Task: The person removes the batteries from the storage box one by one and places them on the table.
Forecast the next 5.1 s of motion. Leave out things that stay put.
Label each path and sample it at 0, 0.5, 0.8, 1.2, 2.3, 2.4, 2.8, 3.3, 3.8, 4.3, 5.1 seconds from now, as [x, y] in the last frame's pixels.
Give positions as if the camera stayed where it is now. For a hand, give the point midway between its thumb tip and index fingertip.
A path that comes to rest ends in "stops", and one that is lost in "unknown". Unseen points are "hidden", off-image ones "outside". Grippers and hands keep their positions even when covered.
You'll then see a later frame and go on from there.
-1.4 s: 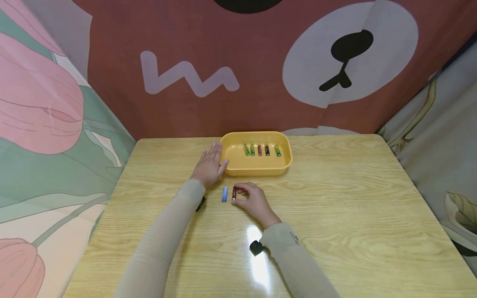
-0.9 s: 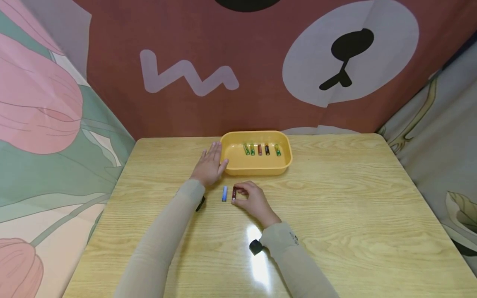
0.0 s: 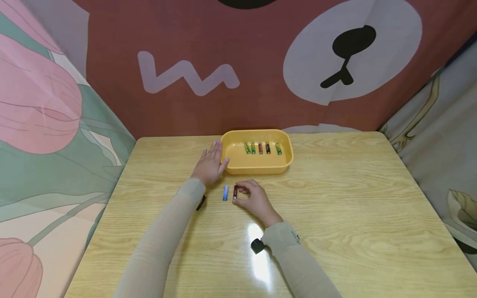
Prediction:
right hand: [236, 193] [237, 191] [239, 189] [242, 183] [247, 152] [247, 151] [244, 147] [245, 145] [245, 143] [246, 143] [248, 147]

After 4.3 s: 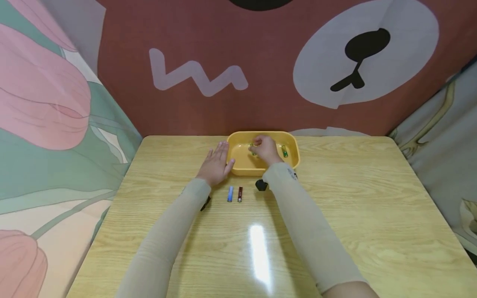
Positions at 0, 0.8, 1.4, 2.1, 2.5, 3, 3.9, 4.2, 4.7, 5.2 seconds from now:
right hand: [252, 145] [254, 148] [250, 148] [248, 151] [249, 148] [250, 147] [256, 147] [257, 147] [259, 150] [259, 155]

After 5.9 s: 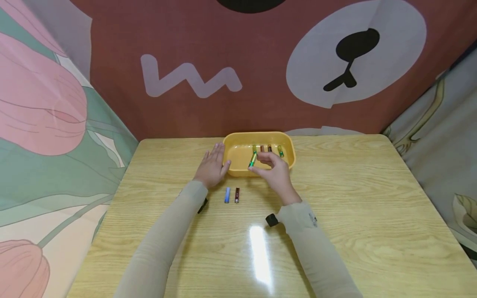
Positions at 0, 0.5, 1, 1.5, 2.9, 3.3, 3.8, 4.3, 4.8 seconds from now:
green and gold battery: [253, 160] [254, 165] [252, 175] [250, 182] [248, 192] stops
right hand: [254, 161] [256, 166] [254, 176] [252, 183] [251, 194] [249, 194] stops

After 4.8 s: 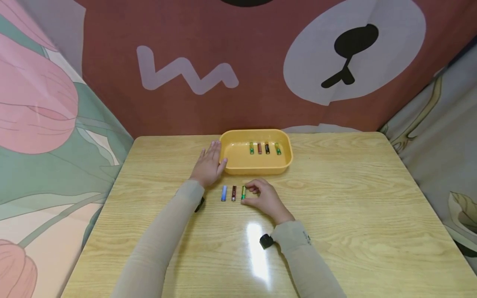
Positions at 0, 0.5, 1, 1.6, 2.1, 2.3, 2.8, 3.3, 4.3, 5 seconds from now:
right hand: [244, 195] [244, 195] [244, 194] [245, 194] [246, 192] [248, 189] [252, 182] [255, 174] [258, 146] [253, 142]

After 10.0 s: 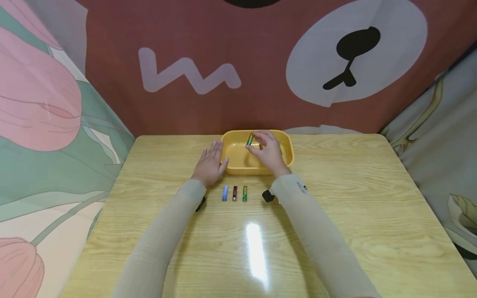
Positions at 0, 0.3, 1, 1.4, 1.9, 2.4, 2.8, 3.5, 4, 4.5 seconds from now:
green and gold battery: [250, 140] [253, 141] [257, 147] [257, 156] [256, 167] [254, 177] [256, 183] [255, 189] stops
right hand: [251, 139] [253, 141] [258, 146] [259, 156] [258, 167] [256, 178] [257, 183] [256, 189] [255, 192] [255, 194]

